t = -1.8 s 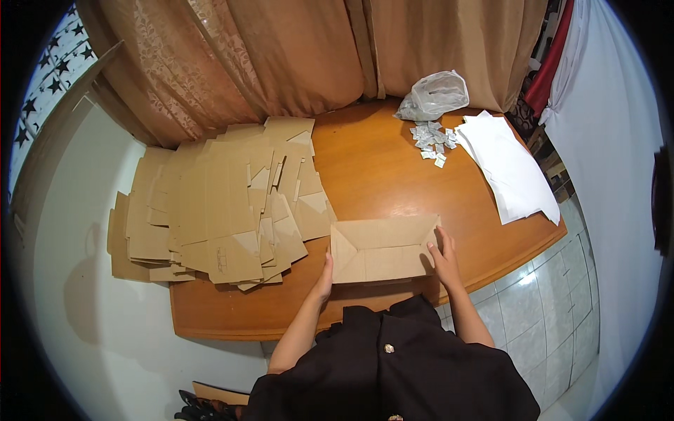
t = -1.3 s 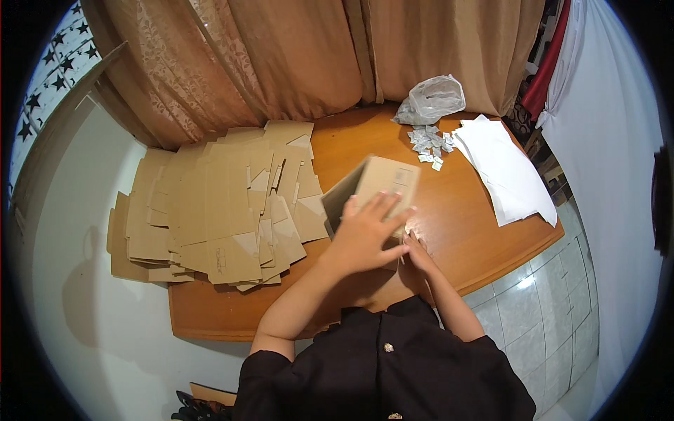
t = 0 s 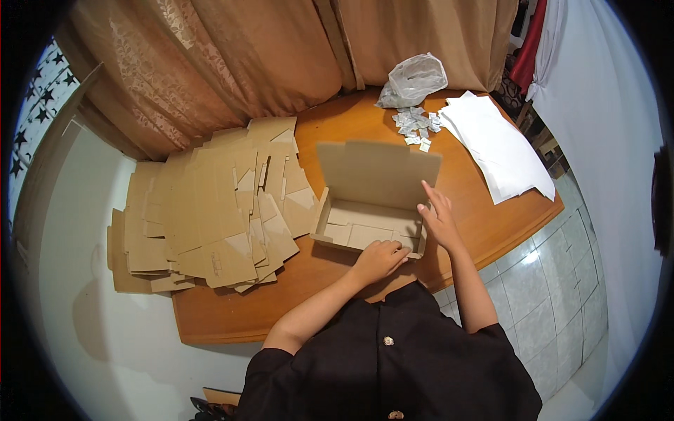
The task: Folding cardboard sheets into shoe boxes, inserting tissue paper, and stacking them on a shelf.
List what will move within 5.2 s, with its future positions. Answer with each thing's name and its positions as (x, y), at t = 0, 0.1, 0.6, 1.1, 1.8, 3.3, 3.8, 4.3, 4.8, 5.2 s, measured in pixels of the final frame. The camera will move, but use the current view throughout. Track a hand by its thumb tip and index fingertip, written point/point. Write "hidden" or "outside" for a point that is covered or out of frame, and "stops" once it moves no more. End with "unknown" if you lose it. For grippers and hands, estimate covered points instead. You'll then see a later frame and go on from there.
brown cardboard shoe box: (373, 219) (376, 215) (377, 209) (376, 189) (444, 175) stops
white tissue paper sheet: (497, 147) (497, 147) (497, 147) (497, 147) (497, 147) (520, 130) (502, 146) (486, 132) (436, 103) (413, 122)
white tissue paper sheet: hidden hidden hidden hidden hidden hidden (499, 151) (480, 142) (490, 134) (492, 148)
left hand: (405, 262)/(406, 252) (405, 263)/(410, 248) (346, 250)/(339, 241) (354, 251)/(347, 251) (377, 246)/(368, 244) (497, 132)/(491, 128) (499, 114)/(496, 118) (445, 63)/(445, 66) (337, 88)/(337, 90) (301, 140)/(301, 141)
right hand: (420, 209)/(423, 187) (420, 206)/(425, 185) (422, 235)/(430, 214) (427, 239)/(429, 224) (472, 182)/(476, 170) (512, 125)/(505, 130) (526, 139)/(521, 142) (528, 161)/(527, 166) (546, 144)/(546, 147) (527, 185)/(528, 182)

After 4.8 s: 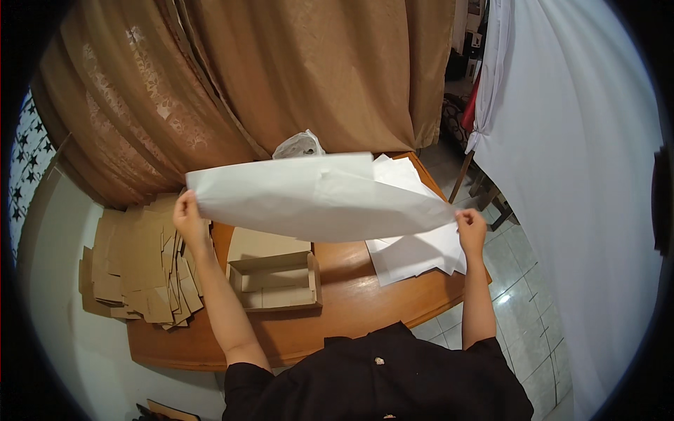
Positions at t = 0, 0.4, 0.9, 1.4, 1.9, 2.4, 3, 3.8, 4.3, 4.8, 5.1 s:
brown cardboard shoe box: (274, 274) (274, 274) (274, 274) (274, 274) (274, 274) (274, 274) (274, 274) (236, 285) (230, 293) (232, 294) (224, 294)
white tissue paper sheet: (284, 196) (249, 222) (216, 267) (190, 265) (264, 264) (283, 280) (287, 292) (274, 302) (268, 303) (270, 306) (264, 308)
white tissue paper sheet: (388, 206) (391, 221) stops
small silica gel packet: hidden hidden hidden hidden hidden hidden (298, 215) (295, 227) (229, 294) (221, 301) (207, 305)
left hand: (193, 193)/(198, 192) (166, 237)/(171, 235) (189, 242)/(188, 240) (141, 191)/(143, 190) (273, 292)/(276, 273) (290, 298)/(292, 276) (290, 295)/(297, 289) (268, 322)/(271, 321) (246, 286)/(242, 279) (263, 327)/(264, 321) (247, 321)/(247, 314)
right hand: (456, 215)/(458, 218) (428, 262)/(429, 259) (321, 276)/(332, 226) (266, 292)/(273, 293) (319, 301)/(320, 313) (322, 303)/(335, 315) (324, 227)/(326, 227) (328, 227)/(330, 225) (291, 292)/(287, 286) (274, 298)/(276, 289) (270, 291)/(269, 281)

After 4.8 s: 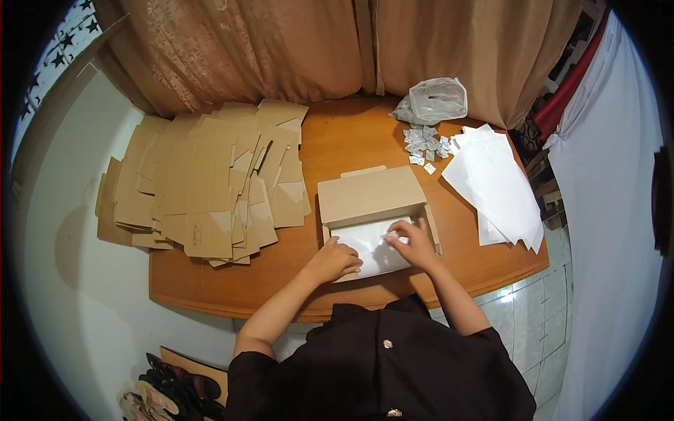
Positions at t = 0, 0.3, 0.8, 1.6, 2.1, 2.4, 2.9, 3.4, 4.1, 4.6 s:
brown cardboard shoe box: (377, 229) (377, 229) (378, 214) (377, 227) (376, 228) (376, 228) (368, 233) (335, 257) outside hidden
small silica gel packet: (389, 238) (361, 242) (361, 242) hidden hidden hidden hidden hidden hidden hidden
left hand: (357, 272)/(358, 265) (352, 265)/(352, 255) (344, 266)/(333, 236) (344, 248)/(316, 215) (348, 260)/(331, 246) (353, 258)/(342, 249) (357, 249)/(340, 231) (314, 263)/(298, 237) outside unknown
right hand: (388, 240)/(390, 230) (381, 231)/(382, 220) (426, 170)/(436, 163) (405, 241)/(434, 215) (408, 265)/(426, 241) (420, 207)/(426, 194) (404, 253)/(406, 239) (379, 299)/(385, 254) outside/(330, 407) unknown

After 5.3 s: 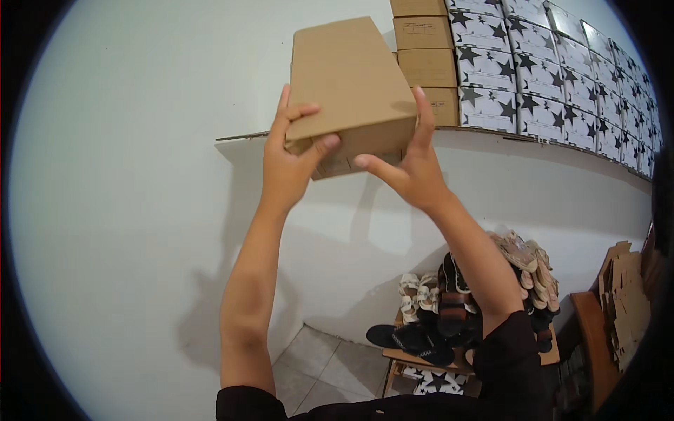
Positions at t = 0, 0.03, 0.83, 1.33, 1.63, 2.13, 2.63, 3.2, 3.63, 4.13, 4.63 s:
brown cardboard shoe box: (350, 97) (348, 92) (361, 38) (373, 37) (380, 31) (383, 34) (383, 34) (383, 34) hidden hidden hidden
brown cardboard shoe box: (630, 300) (630, 300) (630, 300) (630, 300) (630, 300) (630, 300) (630, 300) (630, 300) (630, 300) (630, 300) (634, 316)
left hand: (338, 141)/(318, 110) (335, 126)/(316, 98) (327, 48)/(304, 36) (336, 46)/(333, 36) (347, 50)/(339, 39) (363, 78)/(352, 54) (377, 239)/(391, 219) (497, 381)/(506, 371) (555, 385)/(558, 380) (602, 361)/(607, 353) (607, 358)/(616, 341)
right hand: (364, 164)/(410, 94) (356, 157)/(406, 81) (381, 62)/(377, 16) (373, 59)/(362, 40) (371, 64)/(375, 44) (375, 95)/(380, 69) (425, 202)/(427, 174) (554, 390)/(568, 379) (576, 388)/(584, 381) unknown

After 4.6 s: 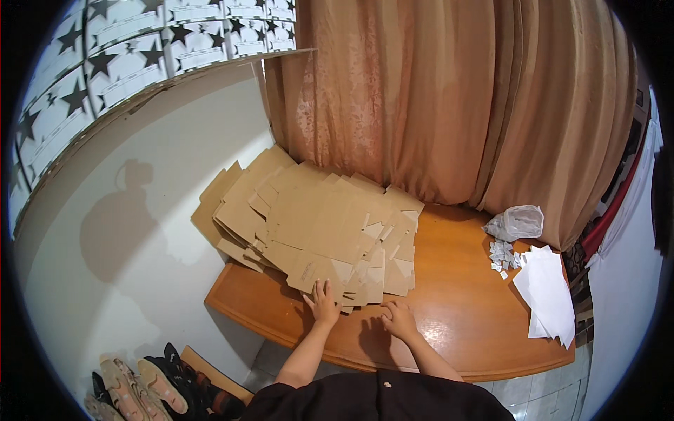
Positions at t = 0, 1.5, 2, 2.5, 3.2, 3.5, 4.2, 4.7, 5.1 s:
brown cardboard shoe box: (326, 229) (416, 320) (471, 338) (484, 334) (473, 340) (465, 338) (471, 316) (478, 315) (470, 318)
left hand: (339, 304)/(327, 281) (290, 326)/(334, 307) (416, 298)/(422, 302) (448, 309)/(450, 322) (434, 299)/(431, 290) (427, 300)/(432, 300) (427, 291)/(421, 288) (476, 307)/(481, 290) (466, 328)/(461, 324)
right hand: (383, 317)/(384, 307) (465, 319)/(462, 314) (514, 332)/(511, 329) (530, 327)/(519, 326) (511, 315)/(502, 312) (506, 311)/(497, 314) (521, 307)/(518, 304) (509, 316)/(527, 292) (515, 314)/(513, 308)

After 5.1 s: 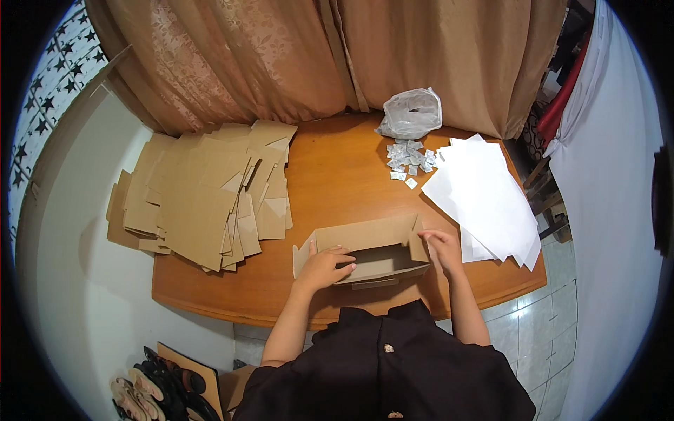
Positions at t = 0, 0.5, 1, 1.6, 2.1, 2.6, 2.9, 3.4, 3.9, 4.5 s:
brown cardboard shoe box: (366, 250) (368, 252) (369, 253) (370, 253) (369, 253) (341, 228) (367, 214) (387, 218) (381, 222) (365, 218)
left hand: (352, 268)/(351, 262) (302, 248)/(299, 232) (320, 248)/(310, 230) (330, 255)/(307, 235) (323, 255)/(317, 249) (345, 248)/(323, 206) (405, 258)/(399, 220) (391, 265)/(367, 260) (369, 242)/(368, 234) (352, 253)/(347, 227)
right hand: (428, 238)/(425, 230) (416, 251)/(426, 220) (419, 267)/(416, 273) (413, 263)/(423, 240) (411, 256)/(422, 234) (382, 248)/(389, 235) (409, 225)/(399, 222) (416, 243)/(411, 221) (437, 243)/(436, 225) (404, 260)/(405, 235)

